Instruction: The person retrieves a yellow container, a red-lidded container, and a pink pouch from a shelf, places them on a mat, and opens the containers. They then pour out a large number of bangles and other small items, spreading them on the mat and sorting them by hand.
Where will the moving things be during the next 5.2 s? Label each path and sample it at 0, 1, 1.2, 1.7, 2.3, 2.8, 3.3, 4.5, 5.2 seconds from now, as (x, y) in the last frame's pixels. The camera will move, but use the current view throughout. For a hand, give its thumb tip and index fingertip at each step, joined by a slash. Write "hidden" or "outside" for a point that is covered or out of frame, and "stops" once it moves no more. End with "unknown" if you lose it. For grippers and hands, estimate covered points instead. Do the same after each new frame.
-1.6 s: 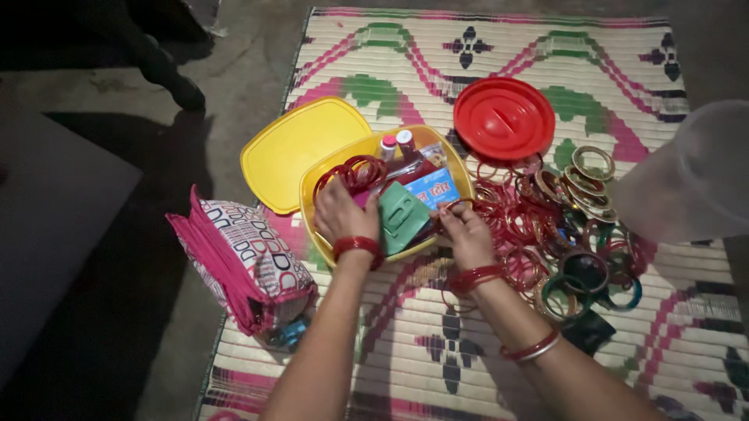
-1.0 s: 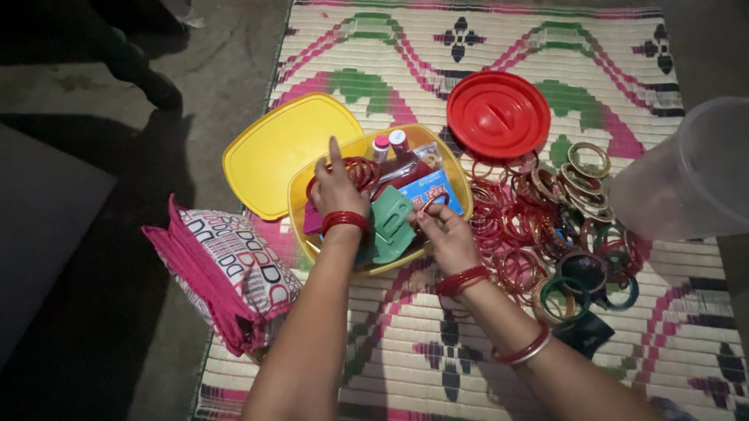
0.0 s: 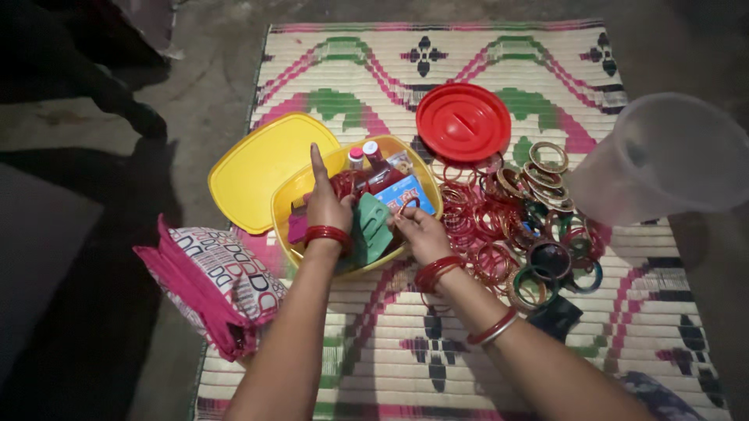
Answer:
stack of red and gold bangles: (346, 187) (404, 273) (407, 292) (437, 285) (446, 300) (454, 269) (422, 284) (389, 225) (403, 228)
thin gold bangle: hidden hidden hidden hidden hidden hidden hidden (317, 193) (334, 204)
left hand: (350, 200)/(307, 147) (405, 288)/(331, 216) (401, 296)/(318, 228) (411, 295)/(338, 241) (426, 304)/(347, 256) (431, 300)/(358, 247) (399, 332)/(322, 279) (323, 214)/(321, 192) (333, 214)/(327, 209)
right hand: (399, 216)/(392, 218) (423, 315)/(401, 254) (429, 340)/(399, 278) (437, 309)/(417, 273) (450, 322)/(427, 293) (457, 297)/(445, 265) (430, 301)/(415, 270) (394, 249)/(400, 253) (403, 246)/(397, 239)

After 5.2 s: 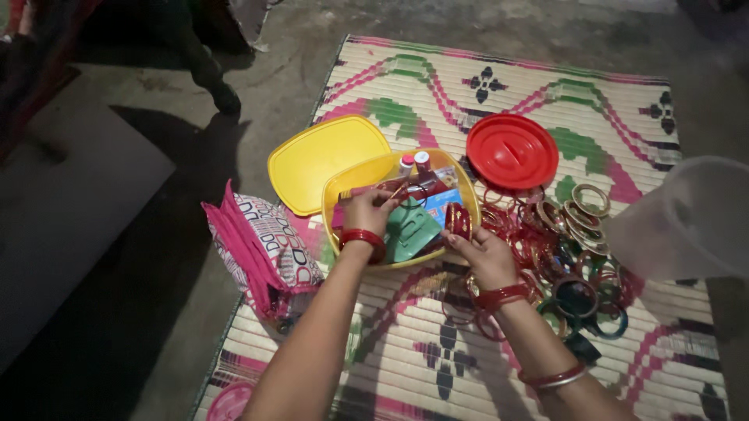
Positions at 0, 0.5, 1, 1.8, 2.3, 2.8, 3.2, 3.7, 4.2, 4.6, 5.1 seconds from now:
stack of red and gold bangles: (458, 222) (488, 236) (501, 259) (493, 289) (486, 293) (491, 292) (478, 289) (447, 285) (449, 284) (460, 287) (465, 286)
thin gold bangle: (397, 193) (475, 230) hidden hidden hidden hidden hidden hidden hidden hidden hidden
dark green bangle: (552, 322) (552, 322) (552, 322) (552, 322) (552, 322) (552, 322) (552, 322) (559, 322) (566, 323) (571, 324) (543, 320)
left hand: (394, 201)/(389, 197) (476, 244)/(473, 231) (477, 259)/(496, 234) (479, 293)/(462, 259) (479, 310)/(463, 267) (492, 312)/(470, 262) (496, 307)/(467, 256) (461, 299)/(442, 261) (462, 296)/(445, 264) (471, 299)/(454, 267) (475, 300)/(459, 267)
right hand: (454, 238)/(449, 232) (478, 253)/(477, 239) (493, 277)/(488, 263) (512, 294)/(512, 277) (493, 327)/(494, 282) (496, 331)/(494, 279) (488, 320)/(487, 285) (543, 319)/(533, 294) (543, 336)/(530, 309) (591, 320)/(578, 313) (548, 332)/(533, 318)

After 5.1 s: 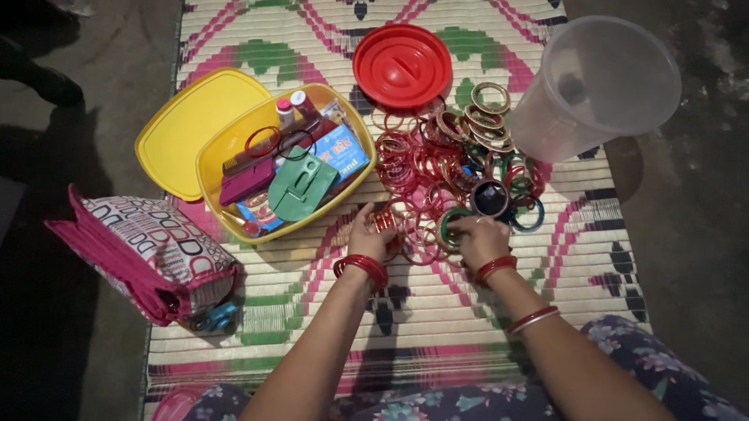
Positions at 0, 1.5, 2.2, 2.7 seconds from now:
stack of red and gold bangles: (383, 220) (383, 220) (387, 218) (416, 212)
dark green bangle: (456, 227) (475, 232) (475, 232) hidden
left hand: (394, 230)/(373, 203) (392, 230)/(370, 202) (400, 228)/(373, 201) (434, 221)/(408, 188)
right hand: (466, 236)/(451, 227) (429, 228)/(428, 223) (416, 230)/(418, 226) (455, 215)/(457, 208)

